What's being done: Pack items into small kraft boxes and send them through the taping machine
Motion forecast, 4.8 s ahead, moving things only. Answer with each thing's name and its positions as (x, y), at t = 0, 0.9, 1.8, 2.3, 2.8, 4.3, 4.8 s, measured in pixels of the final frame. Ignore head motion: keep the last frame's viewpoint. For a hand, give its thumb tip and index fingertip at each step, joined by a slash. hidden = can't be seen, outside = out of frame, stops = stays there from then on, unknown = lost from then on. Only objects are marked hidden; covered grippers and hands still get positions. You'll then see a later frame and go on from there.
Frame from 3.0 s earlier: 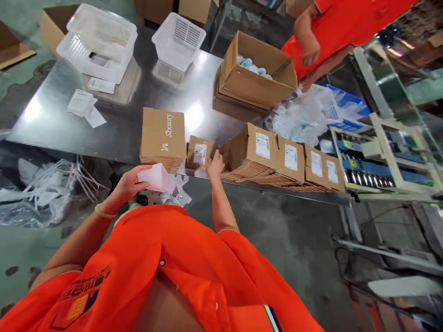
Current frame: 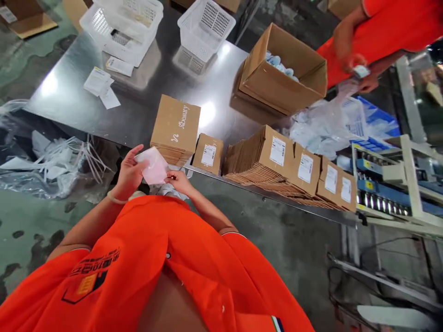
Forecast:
strip of shipping labels: (153, 166) (171, 153) (164, 164) (158, 165) (154, 173) (165, 161) (170, 168)
flat kraft box: (176, 124) (176, 124) (184, 124) (211, 152) (211, 152) (211, 152) hidden
flat kraft box: hidden hidden hidden (177, 125) (177, 125) (178, 126) (212, 152)
left hand: (152, 158)/(145, 147) (174, 169)/(171, 164) (169, 153)/(168, 142) (160, 165)/(154, 150) (152, 164)/(150, 155) (161, 152)/(157, 140) (167, 174)/(167, 159)
right hand: (160, 179)/(165, 180) (192, 112)/(190, 115) (202, 125)/(204, 124) (188, 164)/(190, 156) (156, 170)/(155, 161) (185, 116)/(193, 109) (229, 152)/(232, 149)

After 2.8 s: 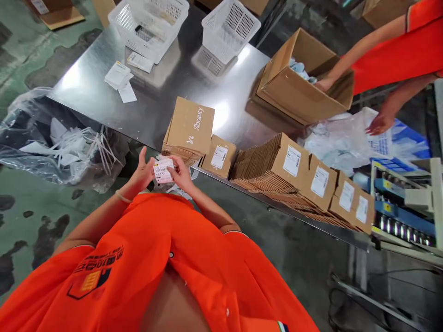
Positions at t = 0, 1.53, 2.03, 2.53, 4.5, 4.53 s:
strip of shipping labels: (163, 171) (176, 159) (180, 167) (162, 171) (180, 168) (180, 169)
flat kraft box: (190, 126) (192, 126) (223, 155) (220, 158) hidden hidden
flat kraft box: hidden hidden (191, 127) (191, 127) (230, 155) (229, 159)
left hand: (163, 161)/(161, 151) (173, 150)/(170, 138) (177, 172)/(177, 157) (150, 149)/(155, 150) (178, 175)/(178, 161) (178, 176)/(179, 161)
right hand: (165, 167)/(166, 159) (200, 116)/(208, 110) (240, 157)/(244, 155) (164, 168)/(168, 162) (230, 159)/(233, 154) (223, 159)/(226, 153)

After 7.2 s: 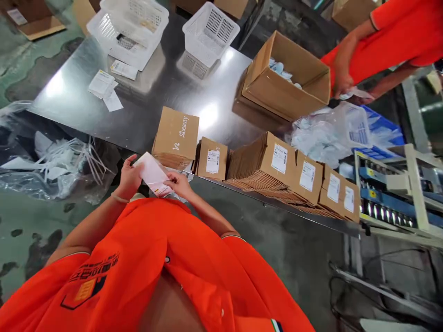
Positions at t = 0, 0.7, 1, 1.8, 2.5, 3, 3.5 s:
strip of shipping labels: (154, 174) (161, 177) (172, 162) (164, 170) (164, 170) (164, 173) (160, 180)
flat kraft box: (176, 134) (176, 134) (176, 134) (176, 134) (176, 134) (221, 152) (218, 158)
left hand: (146, 159)/(142, 155) (167, 178)/(163, 170) (174, 179)/(171, 175) (161, 159)/(156, 146) (159, 158)/(157, 144) (168, 174)/(167, 166) unknown
right hand: (159, 182)/(162, 181) (160, 173)/(163, 172) (183, 143)/(180, 145) (157, 132)/(166, 118) (164, 132)/(172, 121) (228, 152)/(233, 146) (161, 175)/(165, 172)

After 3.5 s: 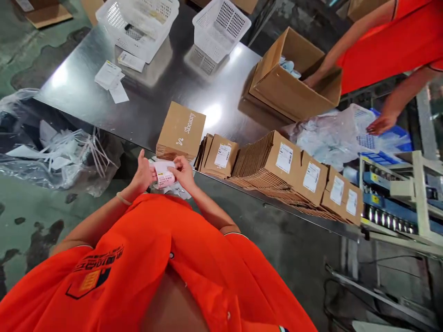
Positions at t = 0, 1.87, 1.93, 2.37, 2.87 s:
strip of shipping labels: (164, 174) (167, 162) (166, 163) (168, 166) (158, 172)
flat kraft box: (182, 130) (182, 127) (183, 129) (227, 146) (223, 150)
right hand: (165, 169)/(169, 166) (186, 120)/(195, 114) (195, 124)/(201, 121) (236, 149)/(239, 147) (162, 166)/(165, 163)

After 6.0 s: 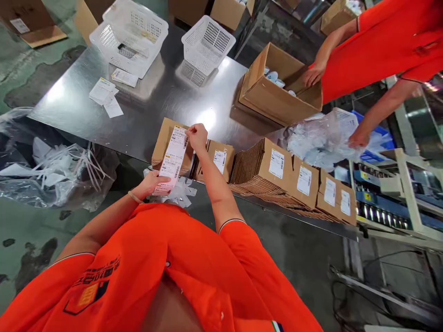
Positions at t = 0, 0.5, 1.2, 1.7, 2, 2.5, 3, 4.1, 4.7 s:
strip of shipping labels: (170, 169) (155, 176) (164, 175) (151, 177) (157, 180) (169, 169) (164, 172) (151, 181) (170, 169)
flat kraft box: hidden hidden (175, 144) (175, 144) (175, 144) (175, 144) (176, 145) (223, 160) (223, 160)
left hand: (173, 180)/(171, 177) (156, 168)/(156, 161) (165, 179)/(165, 165) (151, 174)/(148, 162) (163, 178)/(159, 170) (171, 182)/(168, 183) unknown
right hand: (187, 132)/(186, 132) (164, 140)/(173, 129) (204, 162)/(205, 157) (155, 170)/(158, 167) (165, 172)/(165, 175) (185, 132)/(186, 130) (184, 137)/(192, 132) (152, 172)/(158, 172) (185, 140)/(184, 142)

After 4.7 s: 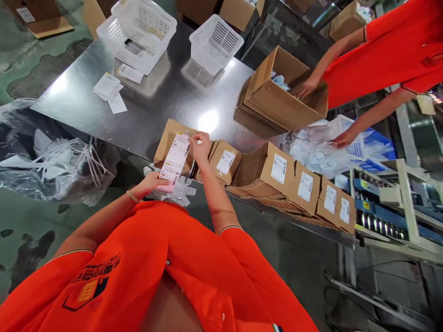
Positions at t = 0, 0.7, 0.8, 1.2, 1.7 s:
strip of shipping labels: (172, 169) (161, 171) (166, 173) (165, 174) (154, 178)
flat kraft box: (176, 146) (178, 146) (184, 144) (226, 160) (226, 160)
left hand: (173, 184)/(171, 180) (163, 166)/(162, 156) (170, 170)/(170, 160) (167, 180)/(166, 167) (153, 173)/(150, 163)
right hand: (188, 140)/(187, 142) (190, 139)/(198, 135) (197, 144)/(199, 143) (205, 157)/(207, 152) (157, 169)/(160, 168)

